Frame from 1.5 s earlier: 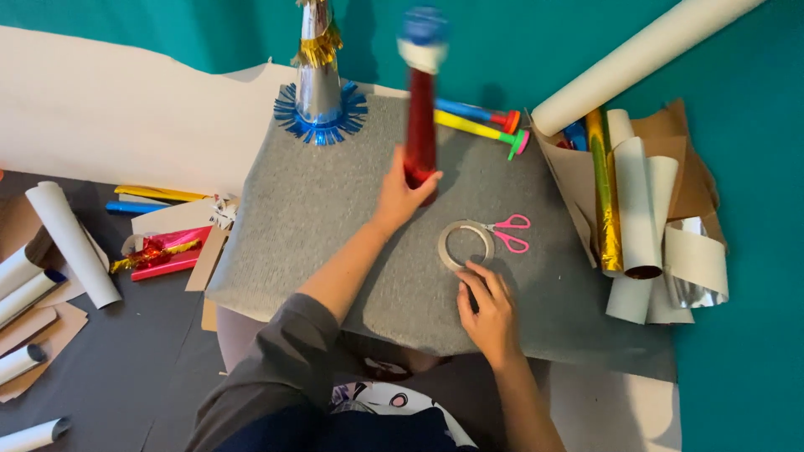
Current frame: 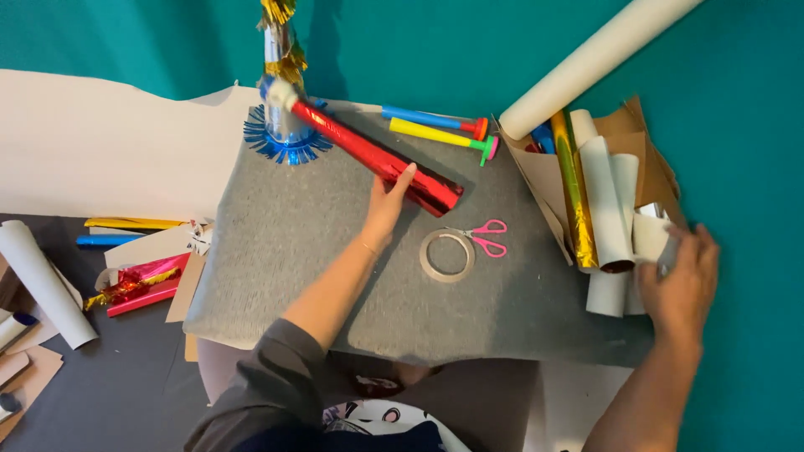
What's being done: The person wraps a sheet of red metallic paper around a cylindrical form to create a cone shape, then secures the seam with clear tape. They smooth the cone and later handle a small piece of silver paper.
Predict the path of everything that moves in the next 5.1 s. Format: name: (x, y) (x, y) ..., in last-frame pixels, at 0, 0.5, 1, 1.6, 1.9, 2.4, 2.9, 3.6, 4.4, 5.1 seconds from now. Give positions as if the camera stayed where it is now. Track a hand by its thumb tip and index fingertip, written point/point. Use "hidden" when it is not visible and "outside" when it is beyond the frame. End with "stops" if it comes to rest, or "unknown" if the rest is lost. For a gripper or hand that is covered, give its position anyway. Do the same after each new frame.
red metallic paper cone horn: (367, 152) (378, 151) (372, 116) stops
silver foil paper strip: (653, 239) (658, 239) (678, 247) (407, 180) (403, 178) (403, 166) (401, 176) (406, 193) (382, 174) (376, 175)
left hand: (411, 168)/(404, 160) (411, 146)/(418, 180) (395, 171)/(404, 179) (407, 186)/(415, 162) (385, 159)/(377, 157) (397, 187)/(412, 158) (397, 167)/(398, 132) (404, 177)/(405, 158) (383, 134)/(403, 147) (368, 140)/(389, 144)
right hand: (650, 264)/(673, 229) (628, 298)/(645, 239) (693, 245)/(712, 233) (407, 196)/(411, 175) (425, 202)/(423, 181) (406, 205)/(411, 225) (417, 221)/(407, 207) (405, 199)/(415, 193) (393, 210)/(392, 206) (390, 219)/(390, 218)

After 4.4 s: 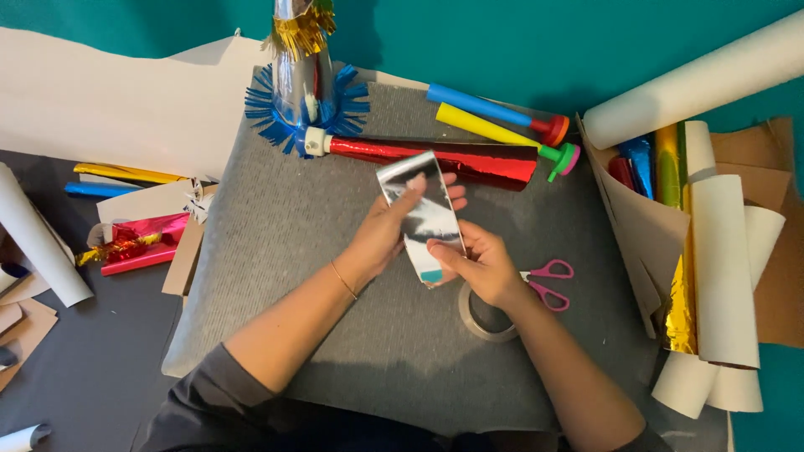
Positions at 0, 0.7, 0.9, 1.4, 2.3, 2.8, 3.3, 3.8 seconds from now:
silver foil paper strip: (422, 218) (412, 212) (412, 212) (411, 211) (435, 270) (428, 276) (429, 283) (439, 283)
left hand: (432, 164)/(455, 179) (406, 162)/(433, 164) (407, 163)/(433, 161) (408, 162)/(432, 160) (458, 237)/(468, 256) (452, 245)/(461, 259) (450, 259)/(454, 276) (476, 276)/(465, 298)
right hand: (428, 250)/(426, 241) (422, 258)/(421, 252) (421, 259)/(421, 252) (424, 258)/(422, 250) (465, 233)/(466, 219) (468, 228)/(469, 230) (462, 233)/(460, 233) (464, 227)/(464, 226)

